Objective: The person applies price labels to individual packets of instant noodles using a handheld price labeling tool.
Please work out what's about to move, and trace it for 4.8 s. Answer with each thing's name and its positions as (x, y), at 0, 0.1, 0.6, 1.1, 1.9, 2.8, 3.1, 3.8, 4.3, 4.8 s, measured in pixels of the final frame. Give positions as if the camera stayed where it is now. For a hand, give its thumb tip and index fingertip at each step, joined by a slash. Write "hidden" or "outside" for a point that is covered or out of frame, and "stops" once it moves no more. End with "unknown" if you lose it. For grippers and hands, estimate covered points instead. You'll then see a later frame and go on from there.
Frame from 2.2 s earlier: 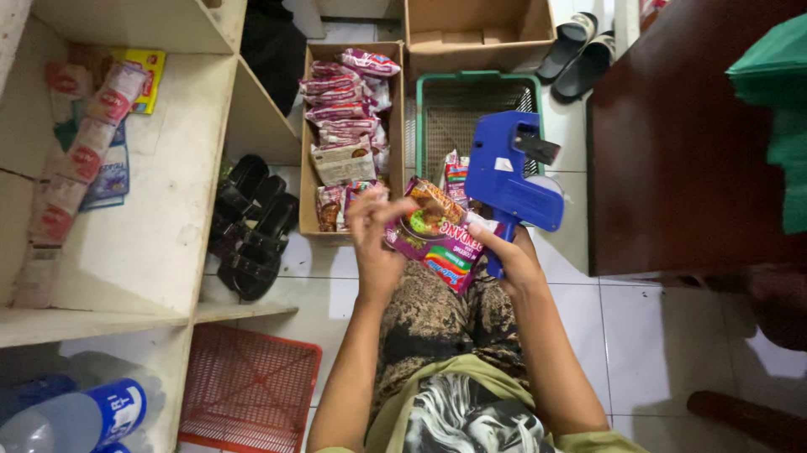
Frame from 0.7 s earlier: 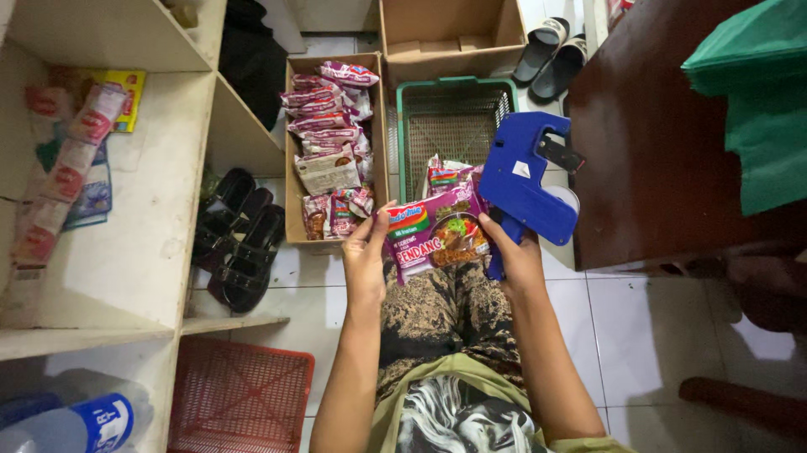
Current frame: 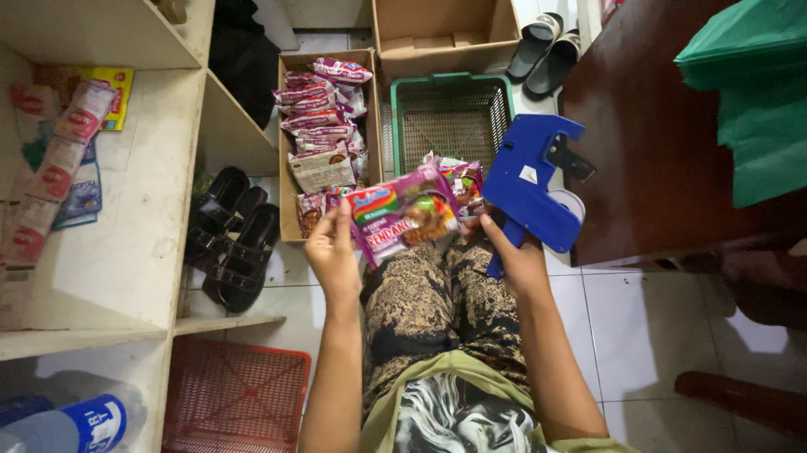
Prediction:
blue price labeling gun: (532, 186) (530, 191) (460, 221) (474, 223) (454, 229) (435, 232) (433, 237) (478, 225) (486, 224) (486, 227)
purple instant noodle packet: (403, 216) (392, 207) (372, 200) (379, 208) (374, 193) (380, 188) (366, 182) (381, 192) (393, 185) (398, 187)
left hand: (341, 205)/(352, 202) (331, 206)/(341, 204) (323, 203)/(334, 210) (323, 202)/(328, 209) (327, 190)/(326, 201) (337, 193)/(336, 200) (320, 186)/(321, 195) (338, 190)/(335, 199) (355, 178)/(356, 186) (358, 183)/(359, 190)
right hand: (485, 220)/(483, 212) (485, 223)/(490, 212) (433, 259)/(439, 268) (443, 265)/(439, 258) (435, 267)/(440, 278) (424, 274)/(427, 266) (424, 279)/(429, 264) (453, 266)/(451, 271) (465, 268)/(458, 269) (457, 267)/(458, 280)

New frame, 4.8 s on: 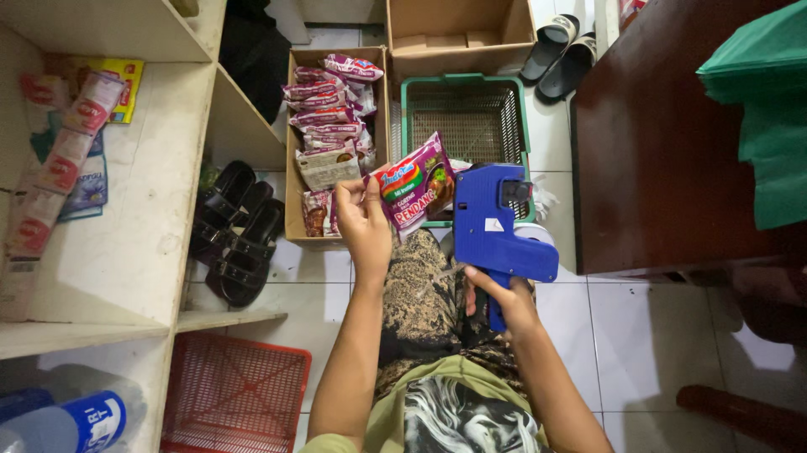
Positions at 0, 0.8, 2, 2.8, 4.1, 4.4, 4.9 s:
blue price labeling gun: (499, 230) (496, 228) (500, 230) (472, 227) (514, 193) (529, 149) (537, 167)
purple instant noodle packet: (412, 186) (407, 187) (413, 186) (414, 186) (402, 170) (438, 177) (457, 178)
left hand: (372, 181)/(373, 189) (361, 184)/(363, 191) (366, 184)/(367, 191) (371, 182)/(368, 190) (346, 170)/(345, 177) (387, 168)/(391, 176) (423, 174)/(413, 160)
right hand: (468, 270)/(469, 283) (476, 272)/(463, 283) (478, 275)/(469, 282) (454, 267)/(456, 270) (474, 235)/(485, 226) (481, 190)/(501, 172) (505, 190)/(520, 189)

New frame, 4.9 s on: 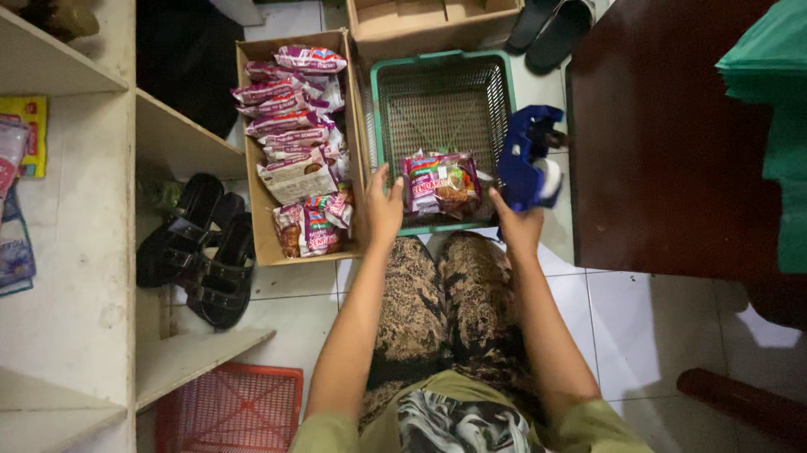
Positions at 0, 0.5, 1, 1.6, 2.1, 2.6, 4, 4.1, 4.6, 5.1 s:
blue price labeling gun: (527, 161) (497, 211) (491, 223) (518, 225) (526, 245) (534, 262) (515, 272) (515, 274) (512, 265) (508, 253)
small white price sticker: hidden hidden hidden (529, 141) (539, 166) (549, 205) (493, 236) (486, 240) (438, 226) (409, 228)
left hand: (399, 177)/(387, 161) (425, 258)/(435, 231) (447, 328)/(442, 283) (465, 323)/(471, 300) (474, 336)/(486, 319) (474, 367)/(484, 348) (465, 289)/(477, 275) (464, 303)/(477, 277) (420, 219)/(425, 217) (402, 242)/(396, 211)
right hand: (492, 191)/(509, 185) (467, 273)/(458, 262) (479, 285)/(459, 276) (501, 296)/(480, 297) (491, 319)/(466, 291) (487, 344)/(472, 317) (480, 346)/(465, 280) (480, 342)/(472, 297) (476, 329)/(474, 288) (474, 316)/(475, 287)

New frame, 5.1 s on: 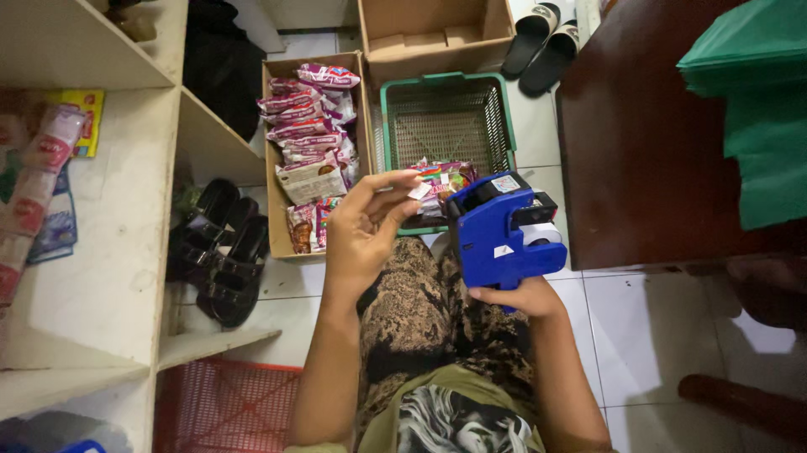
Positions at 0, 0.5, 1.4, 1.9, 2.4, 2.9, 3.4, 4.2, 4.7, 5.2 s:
blue price labeling gun: (504, 235) (470, 171) (437, 172) stops
purple instant noodle packet: (311, 180) (311, 180) (311, 180) (311, 180) (308, 185) (397, 245) (410, 243) (402, 236) (408, 237) (419, 230)
small white price sticker: (420, 191) (385, 198) (400, 222) (374, 195) (378, 200) (429, 195) (452, 200) (417, 240) (419, 238) (423, 230)
left hand: (414, 204)/(410, 176) (380, 204)/(379, 185) (391, 232)/(388, 214) (317, 196)/(307, 179) (325, 194)/(319, 180) (368, 284)/(382, 265) (375, 241)/(379, 227) (360, 235)/(363, 221) (370, 236)/(373, 222) (375, 228)/(378, 216)
right hand: (476, 296)/(475, 270) (464, 213)/(475, 197) (403, 226)/(398, 218) (377, 197)/(377, 192) (385, 200)/(383, 196) (437, 204)/(436, 199) (466, 213)/(467, 207) (425, 244)/(427, 240) (422, 244)/(445, 226) (421, 231)/(452, 195)

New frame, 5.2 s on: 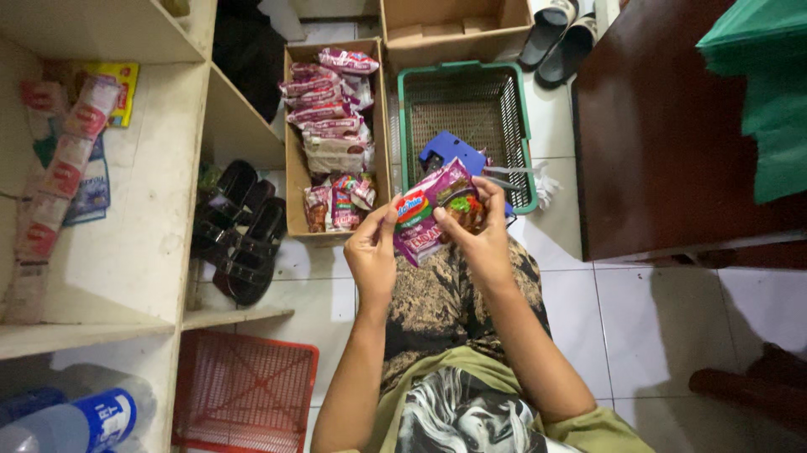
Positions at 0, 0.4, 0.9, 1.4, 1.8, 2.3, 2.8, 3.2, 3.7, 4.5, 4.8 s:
blue price labeling gun: (455, 157) (455, 157) (455, 157) (455, 157) (455, 157) (458, 166) (429, 143) (398, 123) (429, 147) (497, 190) (512, 191)
purple instant noodle packet: (436, 211) (433, 191) (458, 139) (450, 124) stops
purple instant noodle packet: (338, 156) (338, 156) (338, 156) (338, 156) (338, 156) (338, 156) (338, 156) (344, 150) (338, 182) (384, 194) (394, 188)
small white price sticker: (440, 213) (444, 187) hidden hidden hidden hidden hidden hidden hidden hidden hidden
left hand: (393, 210)/(396, 199) (397, 180)/(400, 172) (440, 134)/(426, 111) (364, 198)/(364, 186) (359, 208)/(357, 187) (359, 210)/(366, 200) (346, 176)/(327, 157) (342, 167)/(339, 143) (331, 207)/(338, 182) (392, 221)/(337, 181) (392, 208)/(375, 183)
right hand: (438, 213)/(470, 181) (463, 182)/(463, 168) (487, 128)/(490, 122) (459, 202)/(487, 156) (478, 210)/(488, 161) (482, 214)/(490, 184) (433, 194)/(433, 183) (401, 173)/(399, 174) (422, 193)/(427, 198) (473, 230)/(476, 230) (484, 231)/(486, 233)

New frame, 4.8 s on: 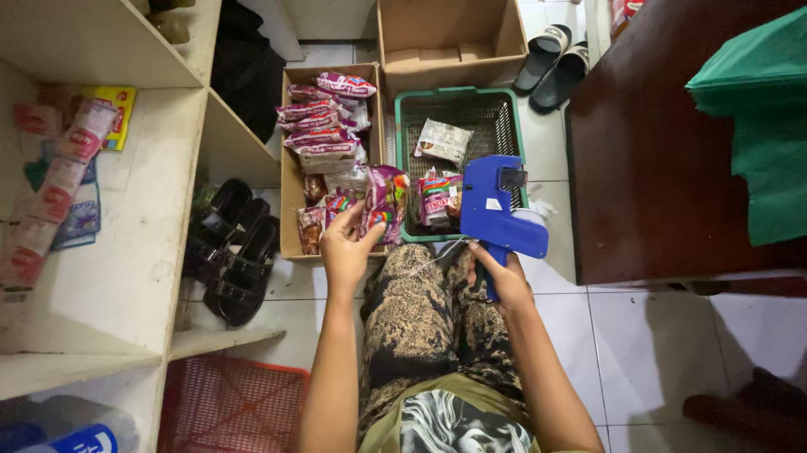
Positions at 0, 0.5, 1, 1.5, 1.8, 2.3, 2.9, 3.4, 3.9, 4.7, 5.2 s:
blue price labeling gun: (499, 210) (503, 215) (487, 233) (480, 242) (477, 242) (461, 246) (449, 240) (482, 236) (526, 162) (523, 166) (520, 177)
purple instant noodle packet: (385, 204) (392, 194) (396, 198) (400, 198) (397, 196) (401, 197) (395, 190) (383, 179) (436, 218) (444, 232) (446, 229)
left hand: (383, 223)/(366, 198) (375, 201)/(370, 199) (367, 191)/(368, 194) (356, 187)/(378, 190) (356, 186)/(367, 178) (371, 186)/(378, 176) (355, 187)/(368, 179) (339, 175)/(349, 162) (393, 193)/(412, 190) (439, 244)/(417, 193) (444, 236)/(426, 199)
right hand: (473, 247)/(476, 248) (486, 260)/(474, 259) (465, 270)/(469, 267) (459, 278)/(464, 273) (458, 281)/(460, 281) (451, 279)/(459, 260) (445, 277)/(448, 256) (466, 276)/(479, 254) (470, 208)/(496, 188) (474, 208)/(490, 192) (456, 226)/(475, 205)

